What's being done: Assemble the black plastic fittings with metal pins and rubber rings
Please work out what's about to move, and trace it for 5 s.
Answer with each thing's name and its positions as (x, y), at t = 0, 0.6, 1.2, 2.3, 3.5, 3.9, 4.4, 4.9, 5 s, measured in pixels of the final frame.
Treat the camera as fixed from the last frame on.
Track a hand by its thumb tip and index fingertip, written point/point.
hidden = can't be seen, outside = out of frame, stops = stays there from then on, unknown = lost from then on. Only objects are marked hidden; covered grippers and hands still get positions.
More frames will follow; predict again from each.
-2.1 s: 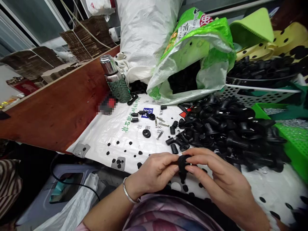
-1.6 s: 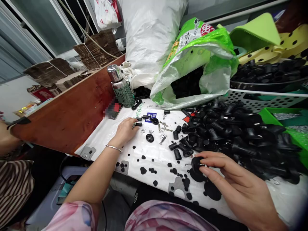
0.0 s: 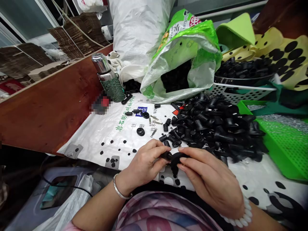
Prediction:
black round cap with metal pin: (176, 160) (174, 161) (177, 171) (181, 155) (180, 156) (177, 151) (177, 156) (172, 153) (170, 154)
black plastic tube fitting: (166, 156) (167, 161) (168, 167) (174, 152) (172, 153) (170, 149) (166, 154) (163, 151) (162, 151)
left hand: (167, 159)/(174, 150) (174, 168)/(174, 163) (176, 178)/(174, 178) (175, 158)/(175, 151) (175, 160)/(175, 152) (174, 155)/(173, 149) (175, 161)/(176, 159) (172, 157)/(174, 157) (171, 158)/(172, 159)
right hand: (184, 165)/(179, 162) (183, 164)/(176, 161) (187, 174)/(171, 159) (179, 160)/(175, 150) (180, 160)/(173, 154) (178, 155)/(172, 147) (178, 163)/(170, 148) (175, 165)/(174, 137) (178, 165)/(174, 137)

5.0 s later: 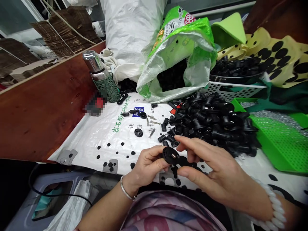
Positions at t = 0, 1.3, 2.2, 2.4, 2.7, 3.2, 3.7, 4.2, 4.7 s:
black round cap with metal pin: (171, 156) (176, 164) (172, 161) (174, 163) (181, 158) (176, 163) (173, 161) (169, 156) (180, 155)
black plastic tube fitting: (164, 155) (169, 163) (164, 158) (166, 161) (172, 158) hidden hidden hidden hidden
left hand: (172, 160)/(173, 161) (176, 170)/(178, 166) (168, 158)/(171, 158) (169, 161)/(172, 160) (177, 163)/(178, 155) (169, 152)/(169, 169) (165, 152)/(166, 165) (158, 145)/(164, 159) (170, 151)/(174, 152)
right hand: (180, 168)/(175, 138) (185, 163)/(177, 164) (181, 164)/(176, 160) (182, 166)/(177, 163) (186, 158)/(184, 159) (183, 162)/(181, 162) (177, 169)/(168, 152) (168, 164)/(168, 144) (176, 160)/(176, 145)

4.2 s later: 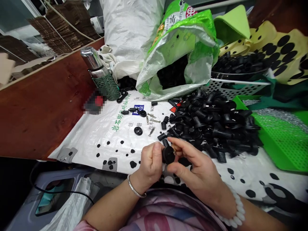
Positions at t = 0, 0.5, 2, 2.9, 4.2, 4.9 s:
black round cap with metal pin: (168, 155) (179, 153) hidden hidden hidden hidden
black round cap: (143, 114) (143, 114) (143, 114) (143, 114) (158, 138) (168, 151)
flat metal pin: hidden hidden hidden (150, 120) (171, 138) (170, 144)
left hand: (158, 143)/(164, 158) (170, 149)/(174, 151) (147, 140)/(152, 135) (131, 126)/(135, 125) (153, 135)/(164, 132) (167, 149)/(171, 141)
right hand: (167, 162)/(167, 142) (175, 158)/(176, 143) (212, 114)/(217, 102) (156, 117)/(157, 121) (182, 140)/(176, 139) (179, 155)/(175, 160)

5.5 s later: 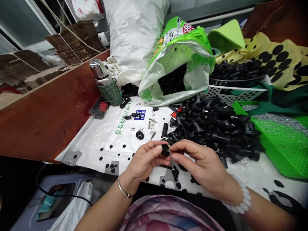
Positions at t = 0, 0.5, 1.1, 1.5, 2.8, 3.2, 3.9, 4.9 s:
black round cap: (165, 151) (165, 156) (167, 146) (165, 152) (166, 155) (168, 153) (169, 156) (175, 151)
left hand: (162, 146)/(168, 143) (166, 146)/(170, 151) (164, 147)/(171, 142) (164, 153)/(171, 158) (165, 154)/(166, 165) (166, 154)/(165, 165) (166, 155)/(164, 167) (173, 152)/(171, 166)
right hand: (174, 153)/(169, 152) (172, 156)/(166, 157) (173, 144)/(169, 147) (171, 149)/(166, 154) (165, 161)/(161, 145) (169, 160)/(165, 144) (170, 165)/(164, 148) (177, 159)/(171, 142)

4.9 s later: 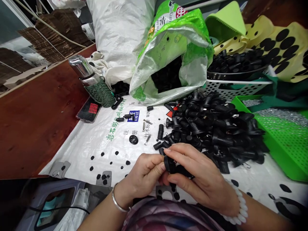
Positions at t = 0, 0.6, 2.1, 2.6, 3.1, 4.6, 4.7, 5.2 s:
black round cap: (170, 164) (167, 163) (186, 164) (185, 168) (183, 169) (178, 171) (180, 173) (178, 172)
flat metal pin: hidden hidden (180, 160) (178, 164) (176, 165) hidden hidden hidden
black plastic tube fitting: (120, 119) (120, 119) (120, 119) (118, 120) (132, 131) (166, 172) (168, 175) (168, 175)
left hand: (168, 164)/(166, 179) (166, 161)/(164, 173) (138, 142)/(134, 134) (124, 125)/(123, 120) (133, 133)/(134, 126) (168, 175)/(172, 164) (171, 180)/(175, 167) (171, 178)/(177, 170)
right hand: (172, 175)/(165, 154) (167, 173)/(162, 152) (193, 164)/(191, 161) (192, 171)/(189, 167) (191, 171)/(187, 167) (187, 173)/(181, 171) (189, 174)/(183, 173) (186, 170)/(182, 170)

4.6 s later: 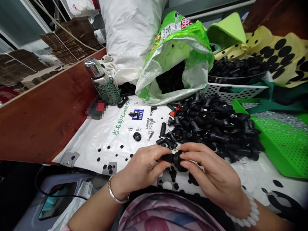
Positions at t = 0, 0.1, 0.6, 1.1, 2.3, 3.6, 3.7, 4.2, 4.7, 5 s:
black round cap: (179, 160) (180, 161) (178, 161) (177, 160) (171, 152) hidden hidden hidden hidden hidden
flat metal pin: hidden hidden hidden (182, 158) (176, 152) hidden hidden hidden hidden hidden
black plastic tube fitting: (168, 158) (169, 160) (169, 161) (168, 159) (162, 152) hidden hidden hidden hidden hidden
flat metal pin: hidden hidden hidden hidden hidden hidden hidden hidden (159, 141) (166, 144)
left hand: (170, 163)/(173, 154) (172, 166)/(176, 156) (172, 165)/(178, 160) (171, 163)/(175, 159) (166, 158)/(170, 151) (137, 139)/(140, 135) (134, 141)/(138, 137) (121, 134)/(125, 132) (132, 121)/(132, 119) (134, 114)/(134, 111)
right hand: (186, 161)/(181, 158) (188, 162)/(183, 160) (186, 160)/(182, 159) (184, 163)/(176, 150) (172, 158)/(168, 147) (156, 122)/(156, 120) (149, 122)/(150, 122) (147, 119)/(148, 116) (161, 134)/(157, 135) (170, 136)/(165, 137)

